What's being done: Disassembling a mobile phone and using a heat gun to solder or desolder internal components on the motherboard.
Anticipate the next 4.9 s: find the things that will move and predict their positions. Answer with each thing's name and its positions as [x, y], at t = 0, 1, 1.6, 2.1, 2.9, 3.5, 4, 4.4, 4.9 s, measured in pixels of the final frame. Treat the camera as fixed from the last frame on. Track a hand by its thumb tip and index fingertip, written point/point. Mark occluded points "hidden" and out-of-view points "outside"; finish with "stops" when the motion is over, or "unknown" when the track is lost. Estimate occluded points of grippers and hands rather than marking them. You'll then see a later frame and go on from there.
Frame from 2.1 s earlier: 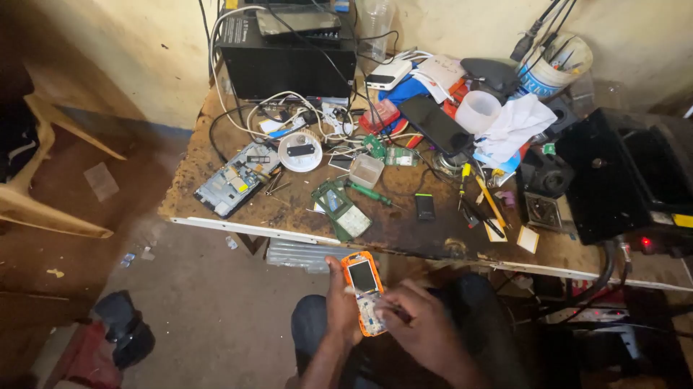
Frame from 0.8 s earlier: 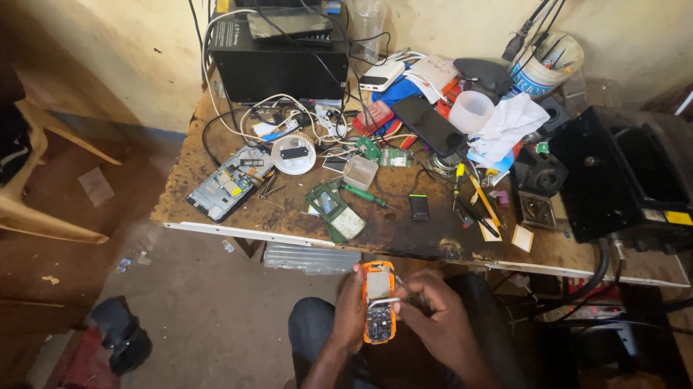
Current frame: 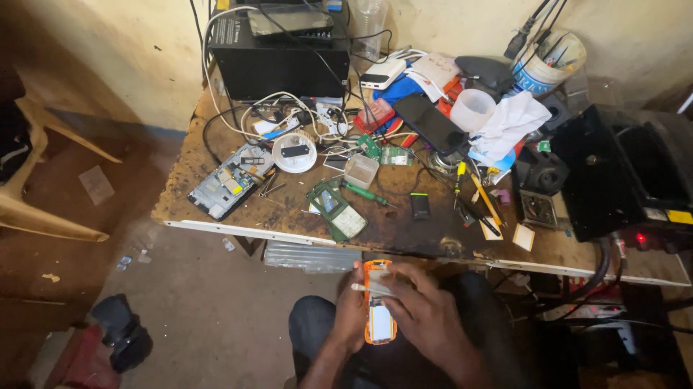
orange mobile phone: [378, 303] [375, 299] [375, 302] [372, 298] [364, 292] [364, 291] [362, 288] stops
thin metal pry tool: [375, 292] [369, 296] [414, 257] [390, 246] [376, 214] [381, 214] [380, 207] [377, 202] [377, 201]
small grey metal plate: [379, 281] [374, 277] [376, 268] [378, 261] [361, 235] [363, 233] [362, 229] stops
left hand: [356, 261]/[382, 287] [359, 262]/[387, 270] [351, 259]/[394, 283] [370, 270]/[383, 254] [363, 262]/[367, 261] [362, 260]/[367, 260] [357, 259]/[363, 258] stops
right hand: [385, 300]/[380, 281] [377, 296]/[380, 291] [409, 264]/[396, 263] [391, 257]/[394, 259] [369, 219]/[374, 228] [373, 218]/[377, 229] [371, 211]/[374, 222] [366, 206]/[372, 216] [367, 205]/[372, 214]

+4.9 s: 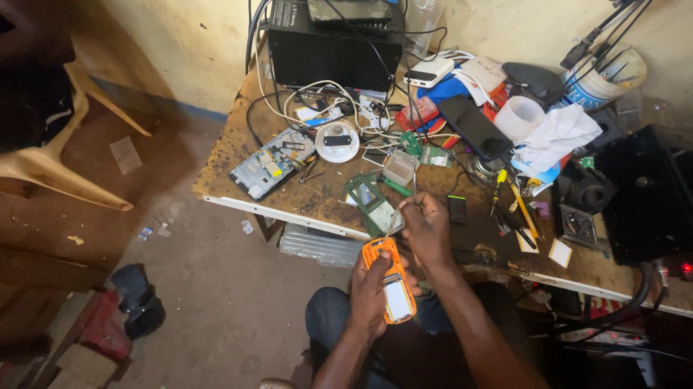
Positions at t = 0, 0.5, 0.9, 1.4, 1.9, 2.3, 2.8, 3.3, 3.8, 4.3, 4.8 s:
orange mobile phone: [390, 281] [388, 282] [389, 283] [397, 289] [391, 287] [391, 289] [391, 291] [390, 290] [375, 281] [366, 277] [358, 274]
thin metal pry tool: [416, 199] [412, 215] [415, 226] [402, 233] [453, 253] [465, 295] [470, 283] [464, 278] [424, 357] [402, 355] [383, 340]
small grey metal plate: [393, 221] [391, 226] [382, 233] [386, 235] hidden hidden hidden hidden hidden hidden hidden
left hand: [388, 251]/[392, 252] [386, 253]/[391, 248] [383, 251]/[393, 249] [372, 252]/[413, 269] [360, 249]/[402, 248] [360, 252]/[400, 246] [360, 253]/[402, 252] [360, 251]/[404, 252] [333, 255]/[382, 249] [325, 257]/[368, 248] [314, 261]/[355, 247]
right hand: [405, 202]/[409, 211] [401, 230]/[400, 224] [396, 234]/[404, 244] [390, 238]/[392, 246] [453, 249]/[436, 253] [456, 293]/[446, 288] [471, 276]/[452, 283] [470, 272]/[452, 275] [411, 354]/[404, 335] [393, 350]/[391, 339] [376, 349]/[373, 346]

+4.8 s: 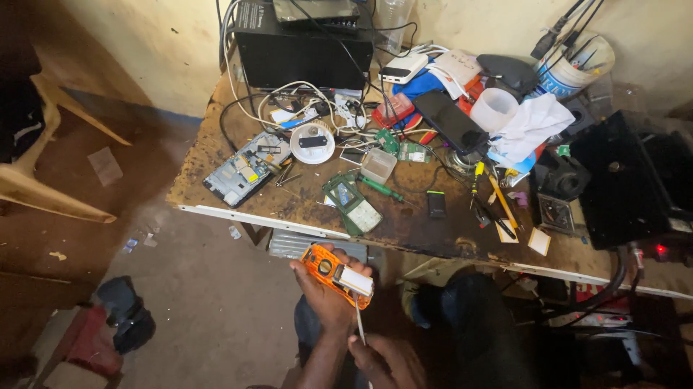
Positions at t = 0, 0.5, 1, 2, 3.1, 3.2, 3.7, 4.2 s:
orange mobile phone: [338, 276] [345, 276] [351, 278] [360, 281] [372, 287] stops
thin metal pry tool: [363, 340] [377, 343] [424, 193] [393, 192] stops
left hand: [293, 265]/[333, 249] [299, 262]/[343, 245] [305, 256]/[350, 247] [321, 250]/[362, 251] [340, 249]/[382, 260] [339, 246]/[377, 264] [336, 249]/[377, 262] [338, 251]/[373, 266]
right hand: [355, 350]/[354, 347] [366, 337]/[367, 338] [424, 204]/[423, 186] [381, 311]/[367, 288] [388, 259]/[380, 245] [391, 276]/[385, 273] [383, 306]/[388, 295] [385, 300]/[386, 298]

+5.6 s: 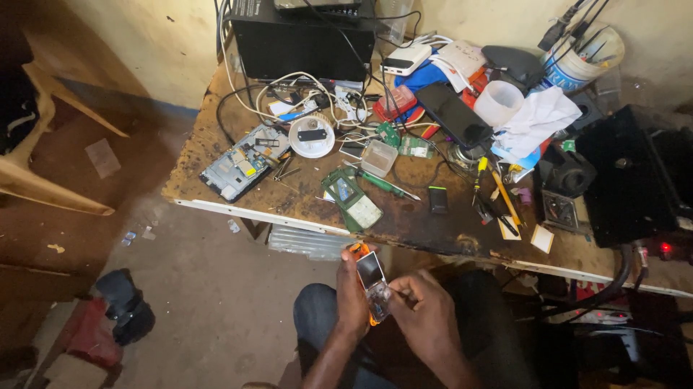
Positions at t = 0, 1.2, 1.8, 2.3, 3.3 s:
left hand: [342, 253]/[376, 252] [332, 252]/[374, 250] [330, 252]/[364, 248] [335, 255]/[363, 247] [344, 257]/[369, 249]
right hand: [391, 295]/[391, 295] [395, 300]/[391, 294] [396, 313]/[393, 302] [390, 309]/[392, 300] [392, 316]/[395, 321]

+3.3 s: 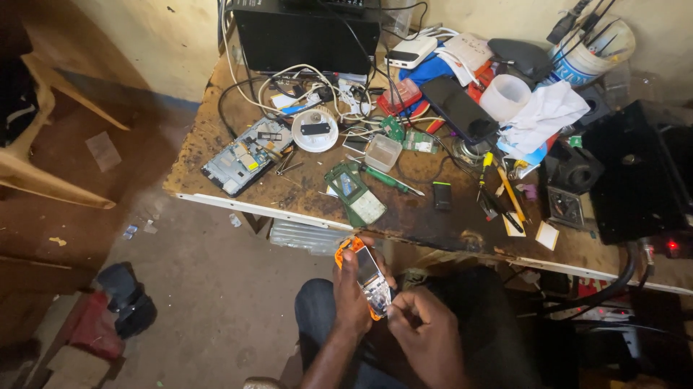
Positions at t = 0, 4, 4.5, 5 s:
orange mobile phone: [366, 278] hidden hidden [359, 248]

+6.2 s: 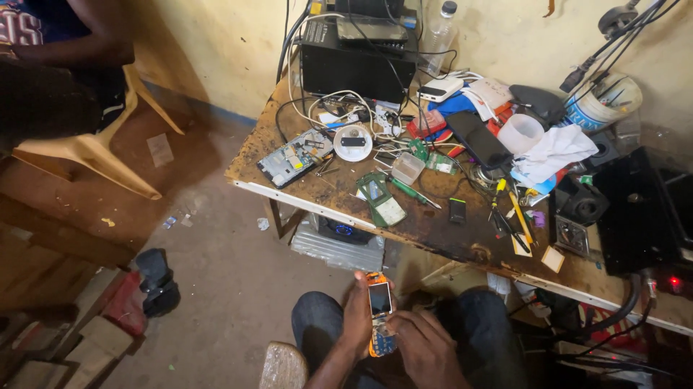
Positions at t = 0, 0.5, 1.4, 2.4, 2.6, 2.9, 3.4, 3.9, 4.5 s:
orange mobile phone: [381, 314] [380, 316] [379, 315] [379, 314] [377, 314] [375, 309] [372, 307] [367, 304] [373, 309]
white keypad membrane: [383, 325] [382, 325] [382, 325] [392, 318] [395, 317] [407, 289] [381, 194] stops
left hand: [354, 274]/[394, 290] [353, 274]/[392, 290] [353, 273]/[391, 291] [349, 272]/[390, 288] [347, 273]/[388, 286] [342, 270]/[385, 282] [338, 269]/[381, 279] [329, 268]/[375, 276] [339, 275]/[379, 280]
right hand: [393, 324]/[389, 329] [395, 327]/[387, 328] [396, 328]/[389, 323] [400, 323]/[392, 318] [403, 321]/[397, 318] [414, 295]/[413, 288] [383, 195]/[396, 196] [403, 226]/[397, 232] [388, 326]/[396, 327]

